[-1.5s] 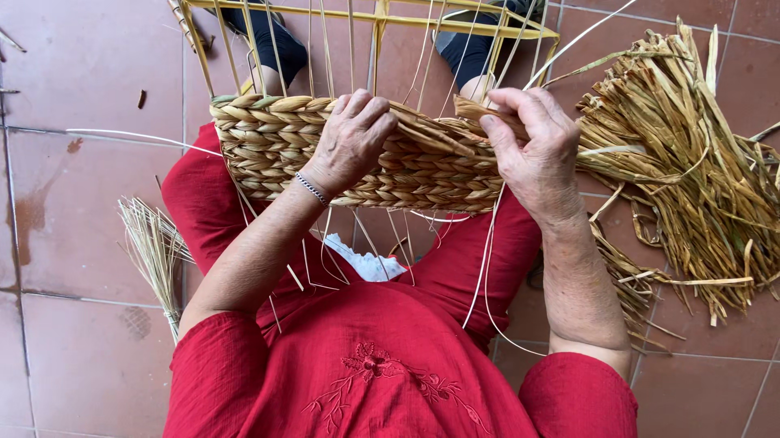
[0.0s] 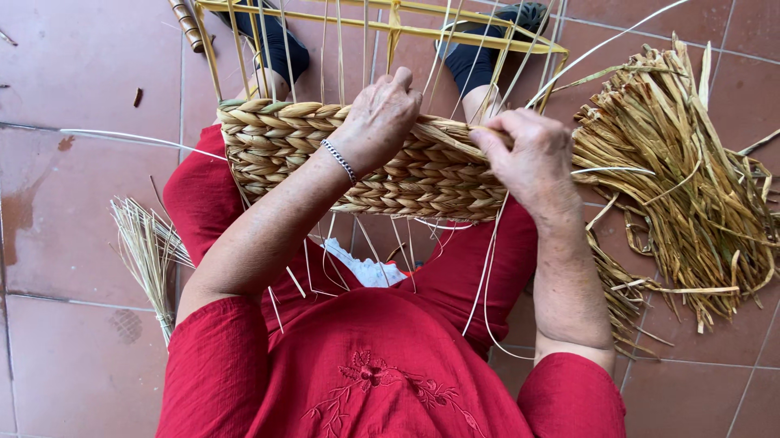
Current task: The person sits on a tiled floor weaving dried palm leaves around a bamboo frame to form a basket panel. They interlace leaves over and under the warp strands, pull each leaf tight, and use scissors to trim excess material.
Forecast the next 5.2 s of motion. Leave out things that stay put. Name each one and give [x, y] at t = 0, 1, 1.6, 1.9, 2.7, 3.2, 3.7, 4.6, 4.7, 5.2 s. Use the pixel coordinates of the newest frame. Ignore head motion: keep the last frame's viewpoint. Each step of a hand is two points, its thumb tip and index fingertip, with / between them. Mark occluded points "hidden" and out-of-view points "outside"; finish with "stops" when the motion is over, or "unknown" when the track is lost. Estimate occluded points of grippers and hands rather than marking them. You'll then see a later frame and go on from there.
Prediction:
left hand: [402, 115]/[408, 104] [400, 133]/[402, 123] [408, 104]/[405, 93] [409, 99]/[409, 81] [420, 97]/[427, 98] [445, 128]/[425, 119] [420, 132]/[420, 116] [429, 109]/[441, 102] [440, 107]/[452, 100] [447, 138]/[455, 120]
right hand: [474, 134]/[485, 129] [437, 125]/[457, 118] [491, 150]/[497, 152] [597, 162]/[615, 154] [505, 119]/[521, 118] [513, 117]/[526, 111] [445, 118]/[471, 115] [457, 164]/[464, 153] [464, 159]/[469, 149] [478, 123]/[473, 110]

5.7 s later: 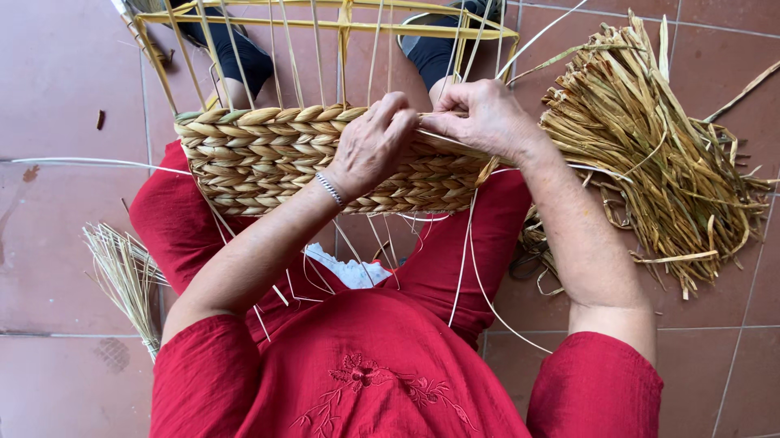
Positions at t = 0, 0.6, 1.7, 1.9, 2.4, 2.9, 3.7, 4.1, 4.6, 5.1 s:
woven basket panel on yellow frame: [334, 146] [331, 148] [325, 174] [322, 173] [323, 173] [326, 170] [329, 151] stops
long dried palm leaf strip: hidden hidden hidden [580, 169] [536, 197] [565, 174] [500, 142] [506, 136] [491, 138] [575, 99]
left hand: [408, 137]/[412, 119] [396, 101]/[399, 86] [351, 141]/[350, 133] [347, 138]/[348, 131] [342, 142]/[343, 140] [345, 142]/[348, 131] [384, 153]/[388, 142] [396, 113]/[392, 94] [409, 120]/[421, 95] [430, 132]/[436, 112]
right hand: [430, 121]/[443, 115] [508, 153]/[508, 152] [542, 161]/[542, 151] [565, 169]/[569, 163] [510, 200]/[513, 194] [583, 170]/[576, 170] [410, 131]/[425, 132] [415, 131]/[429, 128] [458, 160]/[469, 154] [476, 97]/[486, 96]

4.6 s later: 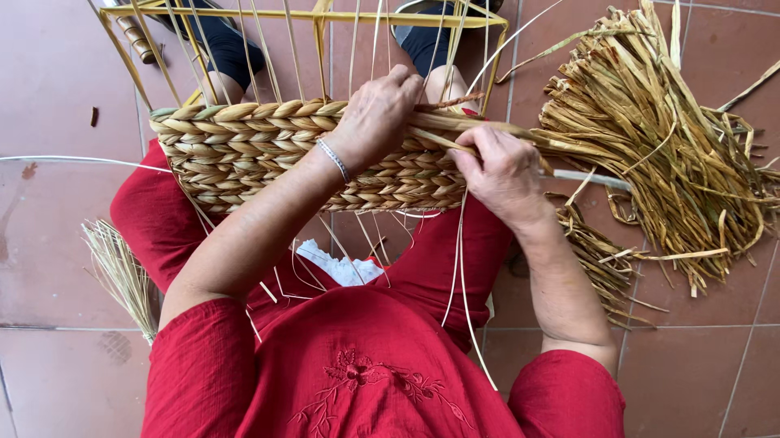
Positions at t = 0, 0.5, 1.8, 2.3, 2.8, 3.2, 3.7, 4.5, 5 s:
long dried palm leaf strip: [487, 129] [574, 87] [493, 154] [470, 152] [545, 114] [503, 115] [488, 102] hidden hidden
left hand: [402, 111]/[415, 84] [422, 122]/[428, 102] [411, 96]/[402, 55] [423, 103]/[431, 94] [432, 124]/[442, 106] [450, 133]/[434, 117] [422, 139]/[435, 119] [425, 103]/[419, 92] [428, 98]/[435, 68]
right hand: [452, 152]/[463, 146] [467, 85]/[476, 84] [522, 144]/[540, 156] [476, 157]/[474, 143] [498, 101]/[500, 86] [500, 112]/[499, 117] [492, 104]/[500, 92] [454, 128]/[468, 112] [536, 148]/[542, 144]

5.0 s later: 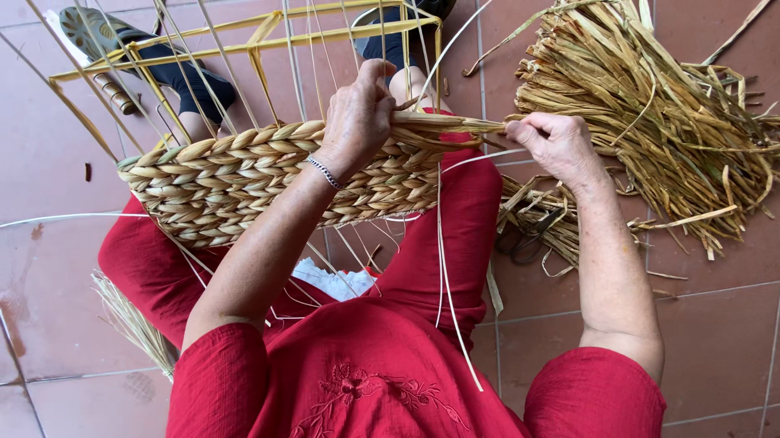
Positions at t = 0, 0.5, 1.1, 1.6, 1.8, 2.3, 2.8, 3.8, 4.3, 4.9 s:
left hand: [389, 99]/[390, 68] [391, 102]/[372, 50] [394, 104]/[405, 101] [396, 98]/[408, 90] [399, 108]/[411, 95] [429, 119]/[408, 107] [406, 134]/[414, 123] [405, 116]/[420, 78] [425, 122]/[417, 107] [403, 107]/[393, 92]
right hand: [508, 130]/[514, 125] [442, 152]/[448, 136] [461, 142]/[469, 130] [464, 144]/[473, 133] [465, 128]/[479, 121] [454, 74]/[466, 68] [414, 102]/[449, 92] [456, 152]/[462, 132] [487, 79]/[480, 69] [439, 82]/[441, 91]

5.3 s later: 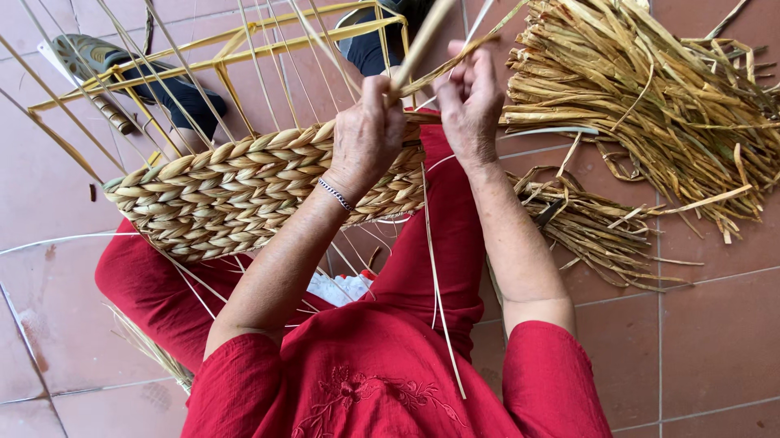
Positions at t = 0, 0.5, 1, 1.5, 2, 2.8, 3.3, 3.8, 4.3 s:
left hand: [399, 103]/[386, 85] [390, 86]/[367, 73] [400, 99]/[396, 86] [392, 111]/[394, 84] [336, 181]/[340, 170] [424, 131]/[423, 90] [377, 99]/[395, 98] stops
right hand: [446, 73]/[450, 54] [424, 105]/[467, 62] [406, 85]/[396, 70] [427, 62]/[419, 50] [478, 37]/[452, 56] [315, 165]/[322, 145] [442, 133]/[431, 150] [434, 142]/[429, 140] [447, 93]/[449, 89]

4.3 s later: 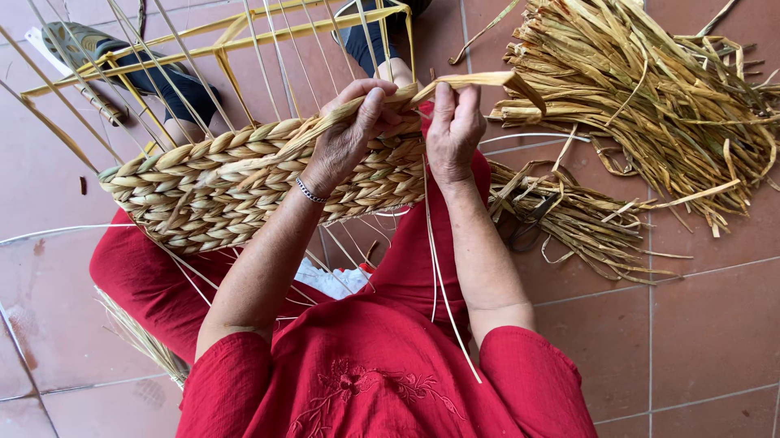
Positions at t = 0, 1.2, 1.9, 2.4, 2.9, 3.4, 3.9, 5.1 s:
left hand: [378, 95]/[393, 90] [406, 69]/[360, 7] [241, 156]/[257, 152] [277, 176]/[284, 166] [385, 101]/[387, 74] [410, 94]/[399, 73] [357, 135]/[347, 90] [336, 151]/[333, 146]
right hand: [445, 86]/[447, 82] [424, 60]/[396, 65] [422, 66]/[431, 55] [413, 86]/[405, 67] [414, 84]/[414, 64] [421, 77]/[416, 66] [400, 75]/[407, 75] [403, 69]/[411, 73]

